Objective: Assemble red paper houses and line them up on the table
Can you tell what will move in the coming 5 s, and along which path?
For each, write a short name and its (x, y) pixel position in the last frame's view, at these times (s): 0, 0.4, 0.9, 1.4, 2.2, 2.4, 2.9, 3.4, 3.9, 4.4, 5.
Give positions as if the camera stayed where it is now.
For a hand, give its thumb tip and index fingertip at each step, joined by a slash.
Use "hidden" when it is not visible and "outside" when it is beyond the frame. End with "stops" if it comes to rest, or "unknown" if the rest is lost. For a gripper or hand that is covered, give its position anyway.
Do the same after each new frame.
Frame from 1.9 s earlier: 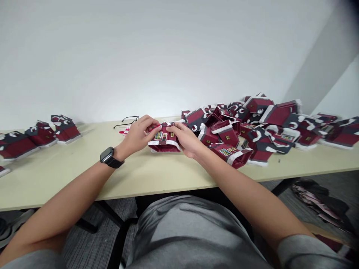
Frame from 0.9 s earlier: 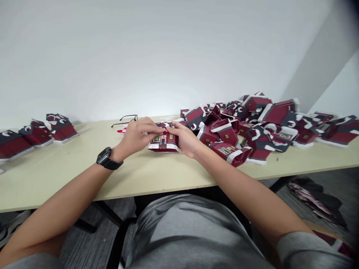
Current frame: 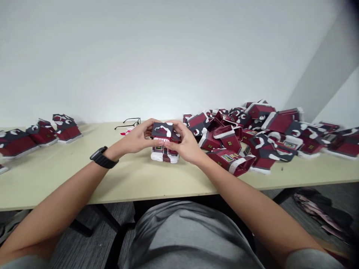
red paper house with dark snowy roof: (165, 142) (134, 162) (29, 139) (18, 141) (29, 148) stops
red paper house with dark snowy roof: hidden (157, 142) (157, 142) (157, 142) (159, 145) (160, 145) (160, 146) (164, 132) (164, 134) (163, 135) (162, 137)
small red and white lettered sign: (162, 140) (125, 161) hidden hidden hidden hidden hidden hidden hidden hidden hidden
small red and white lettered sign: hidden hidden hidden hidden hidden hidden hidden hidden (127, 135) (122, 127) hidden
left hand: (166, 144)/(166, 129) (130, 163)/(135, 143) (35, 140)/(34, 132) (64, 146)/(56, 145) (149, 130)/(147, 140) (149, 130)/(146, 141) (141, 133)/(144, 135) (128, 126)/(130, 128) (124, 132)/(121, 137) (121, 123)/(121, 128) (157, 132)/(163, 129)
right hand: (161, 143)/(165, 127) (153, 157)/(156, 136) (158, 153)/(155, 140) (165, 142)/(165, 139) (160, 145)/(163, 128) (160, 145)/(163, 132) (160, 147)/(163, 129) (163, 132)/(171, 120) (163, 133)/(171, 122) (162, 133)/(170, 122) (160, 129)/(161, 127)

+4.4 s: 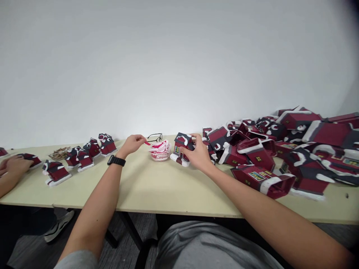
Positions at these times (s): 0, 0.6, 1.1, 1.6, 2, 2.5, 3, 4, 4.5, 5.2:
red paper house with dark snowy roof: (182, 149) (182, 151) (179, 153) (181, 152) (182, 152) (179, 150) (178, 151) (180, 151) (169, 156) (94, 151)
small red and white lettered sign: (148, 143) hidden hidden (178, 145) (179, 146) (175, 145) (175, 147) (176, 148) (165, 155) hidden
left hand: (147, 139)/(147, 144) (177, 147)/(182, 144) (175, 148)/(182, 151) (178, 147)/(180, 147) (177, 148)/(183, 147) (178, 145)/(177, 137) (179, 147)/(177, 142) (181, 147)/(178, 138) (169, 157)/(169, 142) (103, 150)/(97, 150)
right hand: (181, 148)/(189, 136) (180, 144)/(181, 141) (181, 143)/(179, 142) (182, 140)/(179, 142) (181, 140)/(180, 142) (182, 140)/(180, 138) (177, 147)/(179, 134) (178, 149)/(179, 137) (177, 147)/(177, 139) (180, 146)/(179, 141)

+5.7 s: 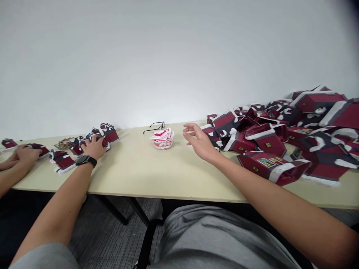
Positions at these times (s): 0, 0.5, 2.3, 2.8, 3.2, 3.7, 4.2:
red paper house with dark snowy roof: (79, 147) (67, 150) (75, 151) stops
red paper house with dark snowy roof: (99, 140) (85, 139) (90, 146) stops
red paper house with dark snowy roof: (211, 136) (211, 136) (188, 129) (191, 124) (185, 122) (179, 135) (182, 135)
left hand: (109, 146)/(105, 139) (105, 146)/(99, 143) (184, 119)/(185, 126) (186, 122)/(184, 117) (192, 132)/(187, 113) (174, 130)/(178, 128) (155, 133)/(155, 134)
right hand: (184, 133)/(183, 127) (184, 136)/(183, 129) (188, 137)/(190, 119) (190, 127)/(198, 117) (186, 127)/(193, 116) (179, 137)/(184, 126) (179, 137)/(187, 128)

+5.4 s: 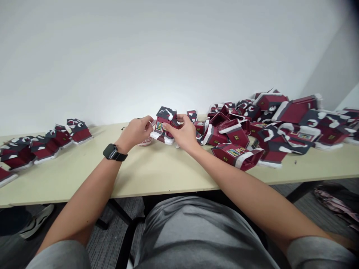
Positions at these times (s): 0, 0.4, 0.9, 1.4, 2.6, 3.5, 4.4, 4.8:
small red and white lettered sign: (153, 124) (154, 122) (158, 120) (157, 119) (165, 125) (165, 127) (162, 123) hidden
left hand: (152, 126)/(154, 125) (153, 126)/(157, 123) (158, 125)/(163, 116) (157, 121)/(159, 118) (157, 124)/(167, 124) (157, 124)/(168, 125) (161, 120)/(159, 110) (166, 123)/(162, 119)
right hand: (163, 124)/(173, 119) (164, 123)/(174, 118) (166, 121)/(176, 117) (166, 120)/(173, 116) (166, 119)/(166, 123) (166, 119)/(166, 124) (164, 120)/(165, 116) (162, 125)/(165, 115)

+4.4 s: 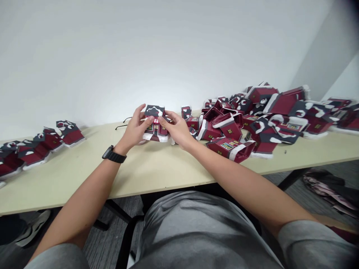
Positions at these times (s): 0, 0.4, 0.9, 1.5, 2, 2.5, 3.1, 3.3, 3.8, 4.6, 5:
red paper house with dark snowy roof: (155, 123) (156, 124) (155, 124) (155, 125) (155, 125) (155, 126) (154, 129) stops
small red and white lettered sign: (155, 120) hidden hidden hidden hidden hidden (154, 128) stops
left hand: (154, 117)/(151, 107) (159, 120)/(155, 116) (158, 120)/(153, 115) (158, 119)/(153, 118) (157, 119)/(154, 118) (156, 118)/(154, 119) (154, 121)/(150, 122) (153, 125)/(150, 122) stops
right hand: (157, 117)/(158, 113) (155, 122)/(158, 112) (154, 123)/(157, 111) (155, 124)/(157, 113) (154, 124)/(156, 114) (154, 124)/(157, 114) (153, 127)/(156, 117) stops

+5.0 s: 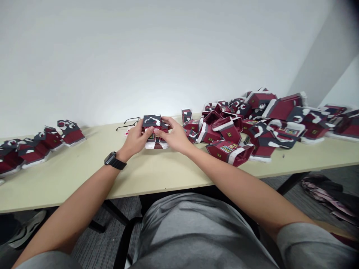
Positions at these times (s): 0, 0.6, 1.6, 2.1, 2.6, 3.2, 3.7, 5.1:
red paper house with dark snowy roof: (154, 132) (154, 137) (126, 150) (66, 164) outside stops
red paper house with dark snowy roof: (191, 136) (191, 136) (191, 136) (191, 136) (191, 136) (179, 136) (170, 136) (171, 134)
left hand: (154, 127)/(152, 125) (153, 128)/(150, 122) (134, 143)/(127, 136) unknown
right hand: (154, 130)/(157, 119) (151, 137)/(157, 127) (150, 146)/(150, 132) (155, 144)/(152, 133) (157, 143)/(153, 133) (173, 126)/(168, 115) (176, 123)/(172, 114) unknown

